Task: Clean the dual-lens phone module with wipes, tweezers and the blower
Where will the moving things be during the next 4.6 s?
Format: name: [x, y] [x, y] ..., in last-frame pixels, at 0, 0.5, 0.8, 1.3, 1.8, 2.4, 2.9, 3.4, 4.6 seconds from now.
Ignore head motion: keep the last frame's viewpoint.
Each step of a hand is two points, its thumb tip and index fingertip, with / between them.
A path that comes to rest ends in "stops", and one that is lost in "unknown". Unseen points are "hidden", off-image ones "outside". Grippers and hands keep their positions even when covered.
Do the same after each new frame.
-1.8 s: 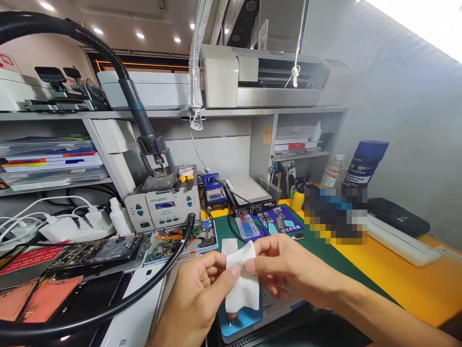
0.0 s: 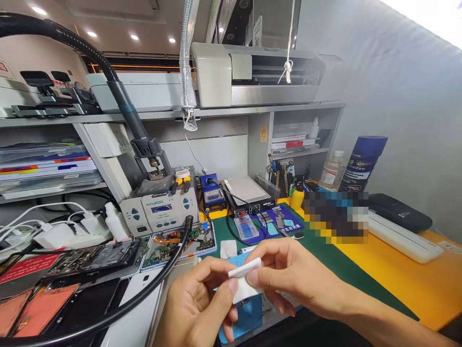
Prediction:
white cleaning wipe: [245, 279] [248, 284] [248, 279] [251, 291] [250, 286] [253, 282] [254, 287] [252, 287] [250, 287]
left hand: [245, 279]/[242, 280] [234, 289]/[247, 306] [247, 279]/[240, 281] [247, 280]/[248, 280] [251, 279]/[248, 304] [252, 293]/[253, 298] [241, 293]/[255, 308] [239, 297]/[249, 308] unknown
right hand: [245, 276]/[246, 279] [252, 280]/[242, 272] [245, 278]/[250, 290] [253, 306]/[255, 297] [247, 299]/[247, 288] [248, 300]/[245, 281] [250, 303]/[252, 293] [246, 303]/[238, 292] [251, 292]/[259, 297]

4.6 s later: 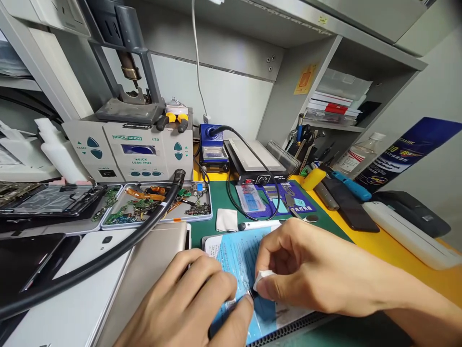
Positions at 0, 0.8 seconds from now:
right hand: [264, 288]/[275, 296] [270, 298]/[272, 290]

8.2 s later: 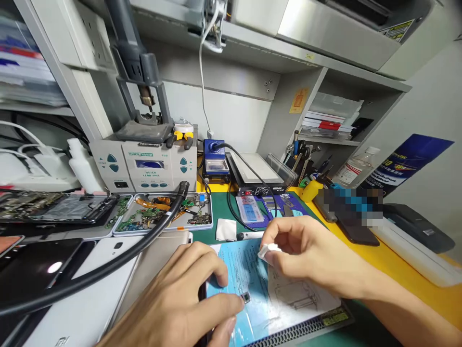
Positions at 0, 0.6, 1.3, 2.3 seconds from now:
white cleaning wipe: [269, 252] [275, 244] [269, 235] [266, 251]
small black dual-lens camera module: [245, 298] [253, 308] [255, 316] [250, 262]
left hand: [226, 299]/[247, 313] [241, 305]/[245, 311] [243, 310]/[249, 316] [261, 254]/[240, 245]
right hand: [268, 266]/[270, 258] [275, 257]/[276, 254] [260, 236]/[256, 239] [263, 259]/[269, 260]

